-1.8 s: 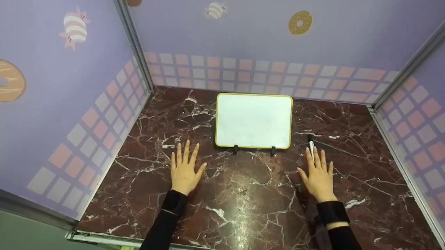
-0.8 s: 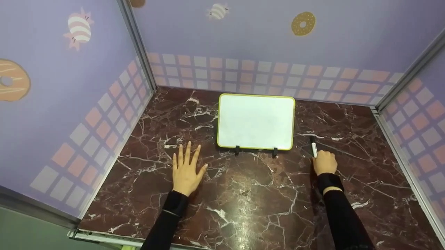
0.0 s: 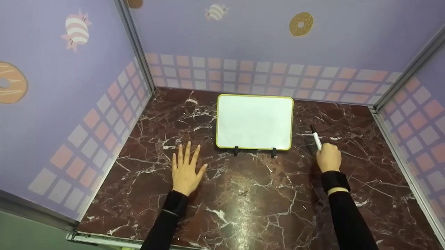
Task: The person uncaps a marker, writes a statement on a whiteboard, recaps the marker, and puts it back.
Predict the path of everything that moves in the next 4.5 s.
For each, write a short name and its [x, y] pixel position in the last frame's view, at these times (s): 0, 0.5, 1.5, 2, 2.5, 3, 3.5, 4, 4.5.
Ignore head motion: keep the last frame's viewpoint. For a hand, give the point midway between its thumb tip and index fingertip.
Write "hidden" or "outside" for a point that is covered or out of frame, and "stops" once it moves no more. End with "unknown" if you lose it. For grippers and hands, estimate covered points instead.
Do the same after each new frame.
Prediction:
white marker pen: [318, 143] [289, 138] [247, 163] [247, 164] [246, 160] [298, 141] [286, 146] stops
black marker cap: [313, 129] [278, 126] [232, 165] [230, 166] [229, 163] [187, 155] [196, 154] [192, 145] hidden
right hand: [318, 148] [293, 141] [254, 158] [252, 157] [251, 155] [302, 138] [292, 144] stops

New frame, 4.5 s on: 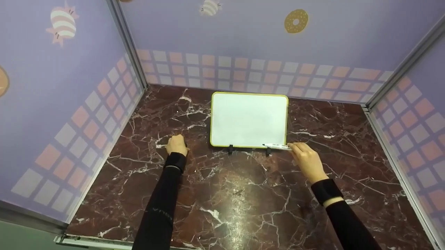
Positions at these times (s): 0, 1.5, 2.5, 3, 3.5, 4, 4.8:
white marker pen: [281, 147] [263, 150] [256, 153] [259, 145] [260, 147] [259, 147] [262, 139]
left hand: [184, 143] [242, 144] [248, 153] [248, 146] [249, 149] [246, 145] [208, 116]
right hand: [286, 145] [270, 147] [259, 148] [258, 145] [255, 144] [257, 142] [260, 136]

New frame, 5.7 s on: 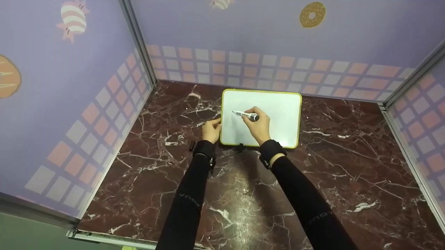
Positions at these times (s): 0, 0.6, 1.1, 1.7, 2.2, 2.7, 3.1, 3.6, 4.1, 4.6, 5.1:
white marker pen: [245, 115] [240, 115] [240, 124] [240, 120] [246, 117] [246, 115] [245, 123] [247, 121] [250, 120] [249, 124] [254, 116]
right hand: [241, 112] [237, 113] [236, 120] [237, 117] [243, 115] [243, 113] [242, 121] [244, 119] [246, 117] [246, 121] [251, 114]

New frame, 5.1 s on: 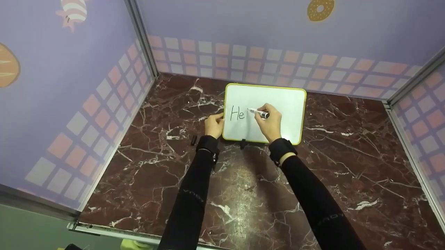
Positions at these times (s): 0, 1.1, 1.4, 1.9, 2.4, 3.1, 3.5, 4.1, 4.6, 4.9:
white marker pen: [258, 112] [262, 114] [262, 110] [263, 119] [266, 116] [265, 117] [273, 115] [278, 117] [276, 117] [280, 118]
right hand: [255, 110] [258, 111] [259, 108] [260, 116] [263, 113] [262, 114] [271, 112] [275, 113] stops

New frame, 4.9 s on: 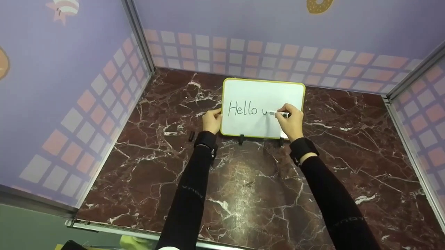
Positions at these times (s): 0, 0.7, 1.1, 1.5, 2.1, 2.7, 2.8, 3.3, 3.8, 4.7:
white marker pen: [279, 113] [283, 111] [286, 112] [287, 116] [291, 112] [291, 115] [291, 116] [296, 109] [296, 109] [303, 113]
right hand: [275, 110] [279, 108] [282, 109] [285, 111] [289, 108] [289, 111] [289, 112] [294, 106] [293, 106] [302, 109]

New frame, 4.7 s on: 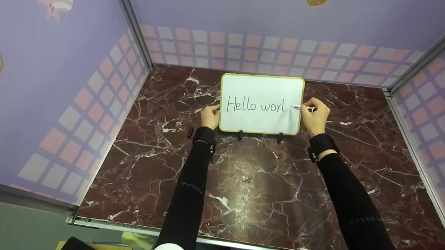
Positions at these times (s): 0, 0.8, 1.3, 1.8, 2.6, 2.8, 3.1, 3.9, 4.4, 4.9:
white marker pen: [302, 108] [303, 108] [303, 108] [308, 106] [307, 111] [306, 112] [306, 111] [315, 107] [312, 115] [304, 124]
left hand: [218, 105] [218, 104] [219, 104] [219, 105] [218, 104] [219, 104] [219, 105] [210, 102] [194, 116] [186, 126]
right hand: [302, 104] [301, 103] [302, 105] [306, 103] [307, 107] [307, 107] [306, 107] [312, 101] [313, 109] [305, 118]

